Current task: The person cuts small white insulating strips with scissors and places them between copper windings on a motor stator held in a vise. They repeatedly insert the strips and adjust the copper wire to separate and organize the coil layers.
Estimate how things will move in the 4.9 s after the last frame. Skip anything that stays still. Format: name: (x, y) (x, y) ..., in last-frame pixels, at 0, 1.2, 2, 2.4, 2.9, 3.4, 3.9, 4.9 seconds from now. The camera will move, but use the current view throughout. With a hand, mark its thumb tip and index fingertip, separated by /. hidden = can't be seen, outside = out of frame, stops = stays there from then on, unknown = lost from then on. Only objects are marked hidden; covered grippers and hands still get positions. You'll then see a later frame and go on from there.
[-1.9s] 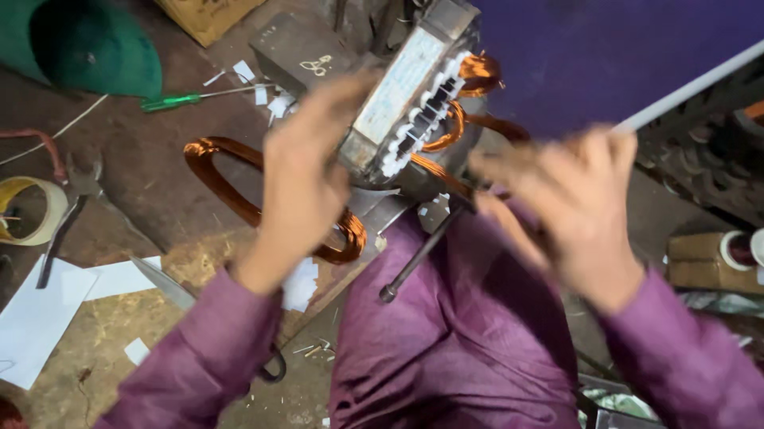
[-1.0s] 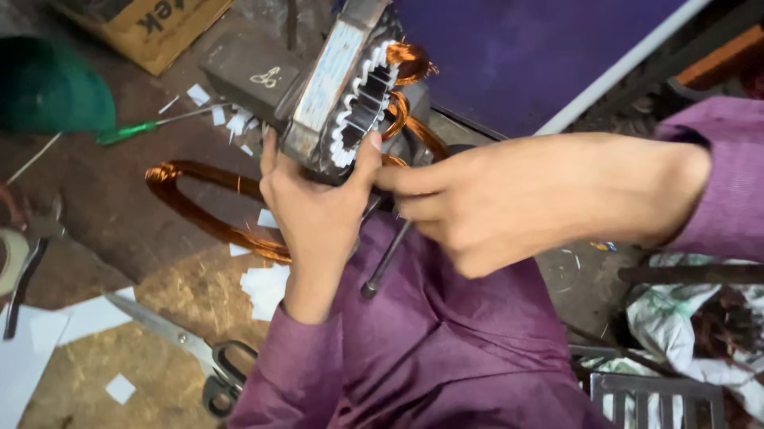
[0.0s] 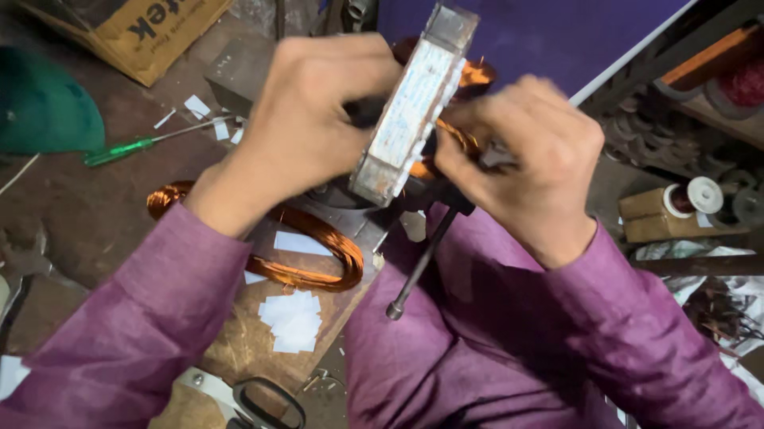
small white insulating strip: hidden hidden (349, 364) (417, 351) (470, 123) (455, 116) hidden hidden
right hand: (447, 130)/(460, 121) (459, 130)/(469, 125) (379, 349)/(362, 342) (426, 345)/(421, 328) (491, 137)/(501, 131) (468, 125)/(482, 121) (475, 193)/(481, 176) (442, 195)/(455, 187)

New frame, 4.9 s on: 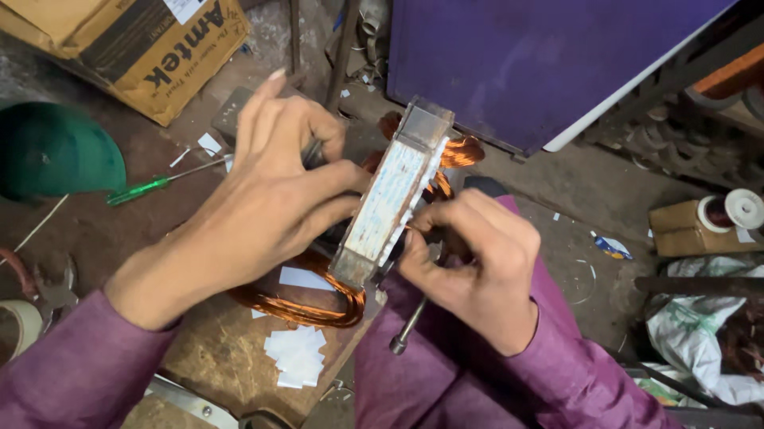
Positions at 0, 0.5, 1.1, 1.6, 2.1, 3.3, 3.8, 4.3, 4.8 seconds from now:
motor stator: (392, 197) (392, 197) (392, 197) (392, 197) (392, 197) (392, 197) (392, 197) (386, 176) (371, 173)
copper wire coil: (439, 187) (439, 187) (439, 187) (439, 187) (439, 187) (439, 187) (439, 187) (439, 187) (420, 197)
small white insulating strip: hidden hidden hidden (334, 363) (328, 357) (438, 326) (433, 231) (409, 214) hidden
left hand: (351, 210)/(352, 186) (353, 197)/(347, 179) (303, 296)/(299, 250) (325, 377)/(318, 367) (340, 372)/(332, 357) (440, 357)/(426, 334) (388, 305)/(320, 233) (378, 256)/(359, 182) (363, 175)/(356, 153)
right hand: (420, 230)/(432, 224) (421, 223)/(430, 212) (363, 361)/(344, 342) (364, 363)/(357, 349) (349, 363)/(340, 345) (446, 335)/(442, 317) (454, 250)/(462, 239) (424, 226)/(429, 209) (436, 241)/(432, 211)

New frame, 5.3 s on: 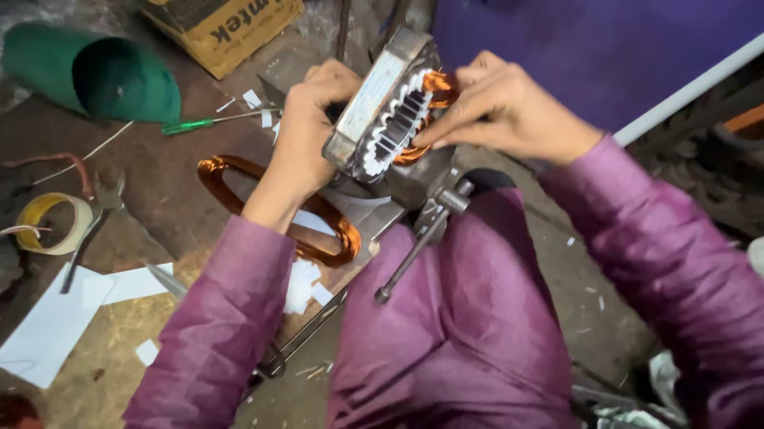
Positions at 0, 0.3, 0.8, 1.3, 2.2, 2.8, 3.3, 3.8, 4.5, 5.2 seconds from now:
motor stator: (384, 107) (416, 136) (375, 134) (390, 117) (412, 87) (421, 78) (375, 119) (444, 102) (418, 102) (410, 91)
copper wire coil: (418, 145) (439, 171) (407, 147) hidden hidden hidden hidden hidden hidden hidden
metal vise handle: (418, 247) (432, 267) (496, 144) (488, 178) (451, 194) (428, 244) (428, 244) (428, 244) (462, 226) (498, 188)
left hand: (377, 122)/(371, 106) (366, 50)/(395, 41) (413, 56)/(409, 57) (341, 90)/(366, 46) (378, 94)/(375, 51) (392, 92)/(384, 38) (388, 87)/(386, 60) (310, 91)/(312, 80) (392, 88)/(390, 37) (374, 102)/(350, 37)
right hand: (447, 168)/(428, 151) (433, 261)/(437, 266) (484, 162)/(482, 150) (417, 218)/(415, 211) (450, 200)/(463, 183) (446, 258)/(453, 243) (443, 107)/(448, 85) (469, 241)/(483, 240) (500, 131)/(506, 116) (504, 132)/(513, 110)

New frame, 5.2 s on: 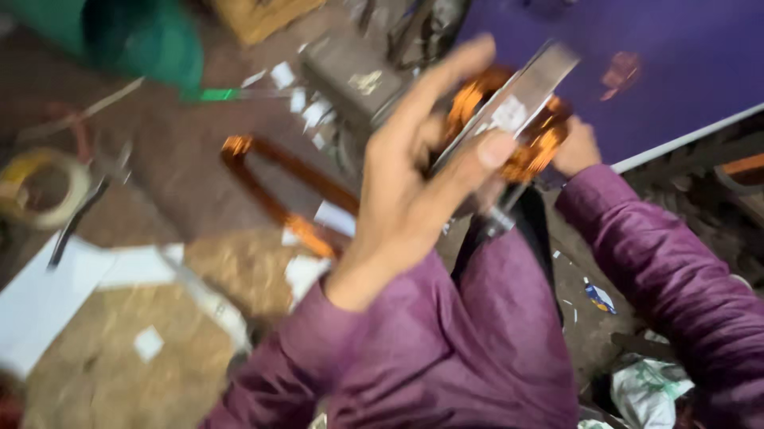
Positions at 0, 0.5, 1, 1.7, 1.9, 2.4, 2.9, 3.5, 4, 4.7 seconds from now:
motor stator: (507, 113) (501, 137) stops
copper wire coil: (292, 197) (265, 213) (287, 189) (537, 343) (623, 331) (564, 321) (601, 324) (626, 253) (530, 194) (521, 207)
left hand: (486, 129)/(458, 38) (250, 221)/(253, 206) (224, 111)/(183, 92) (489, 348)/(491, 368) (490, 376)/(503, 372) (423, 312)/(406, 355) (485, 312)/(481, 346) (468, 114)/(461, 118) (484, 122)/(511, 83) (484, 114)/(494, 87)
right hand: (532, 145)/(545, 123) (328, 268)/(332, 250) (373, 280)/(378, 286) (517, 363)/(514, 328) (665, 358)/(614, 363) (672, 314)/(659, 282) (503, 368)/(497, 346) (520, 200)/(538, 185) (559, 155)/(581, 151) (542, 169)/(565, 168)

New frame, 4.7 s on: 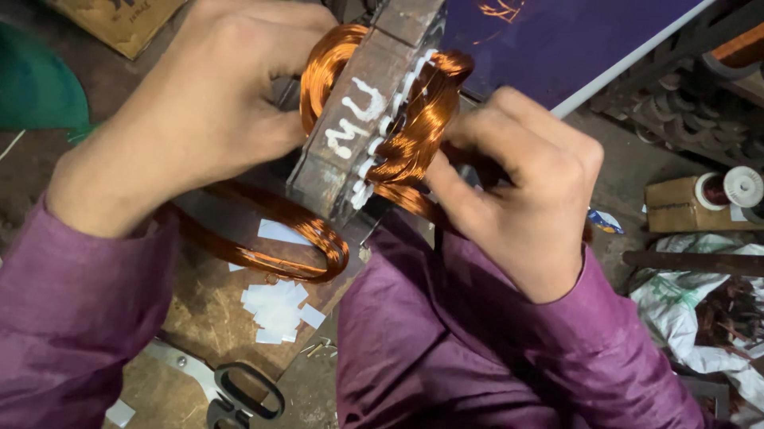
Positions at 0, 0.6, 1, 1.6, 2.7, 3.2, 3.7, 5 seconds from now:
motor stator: (362, 113) (362, 113) (362, 113) (362, 113) (375, 101) (333, 88) hidden (389, 84)
copper wire coil: (418, 203) (428, 208) (424, 205) (488, 146) (493, 190) (455, 209) (450, 198) (458, 214)
left hand: (346, 107)/(341, 73) (333, 105)/(347, 65) (329, 102)/(331, 72) (318, 86)/(335, 66) (357, 107)/(343, 55) (333, 101)/(321, 83) unknown
right hand: (437, 147)/(458, 139) (441, 144)/(464, 137) (455, 148)/(469, 144) (490, 197)/(499, 166) (495, 263)/(493, 225) (484, 306)/(486, 265) (473, 263)/(481, 242) (463, 175)/(468, 163)

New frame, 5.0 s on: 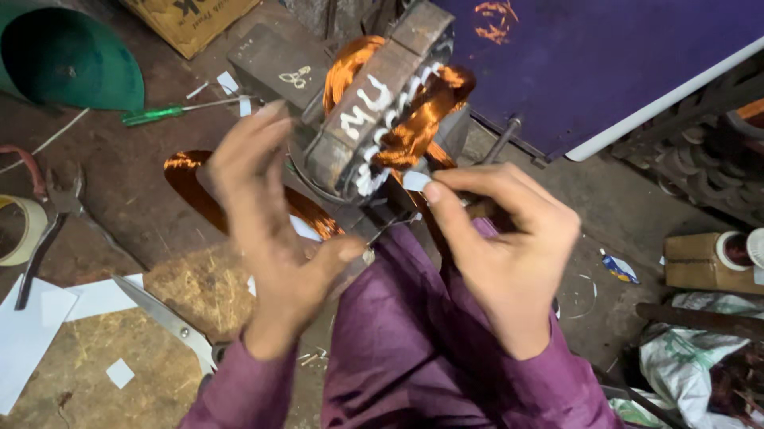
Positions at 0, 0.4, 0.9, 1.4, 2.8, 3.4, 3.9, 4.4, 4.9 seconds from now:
motor stator: (380, 101) (370, 103) (387, 117) stops
copper wire coil: (436, 179) (436, 179) (436, 179) (436, 179) (461, 195) (476, 231) (427, 205) (423, 204) (419, 205)
small white insulating strip: hidden hidden (326, 307) (400, 308) hidden hidden hidden hidden hidden
left hand: (361, 234)/(303, 141) (367, 200)/(336, 138) (318, 320)/(304, 287) (388, 323)/(383, 305) (335, 158)/(325, 146) (428, 272)/(444, 275) (371, 119)/(374, 127) (387, 137)/(395, 93) (371, 100)/(383, 65)
right hand: (445, 198)/(451, 188) (363, 231)/(388, 178) (350, 306)/(343, 292) (409, 307)/(410, 294) (516, 291)/(489, 268) (561, 196)/(500, 232) (457, 140)/(473, 149) (440, 159)/(459, 145) (450, 154)/(464, 146)

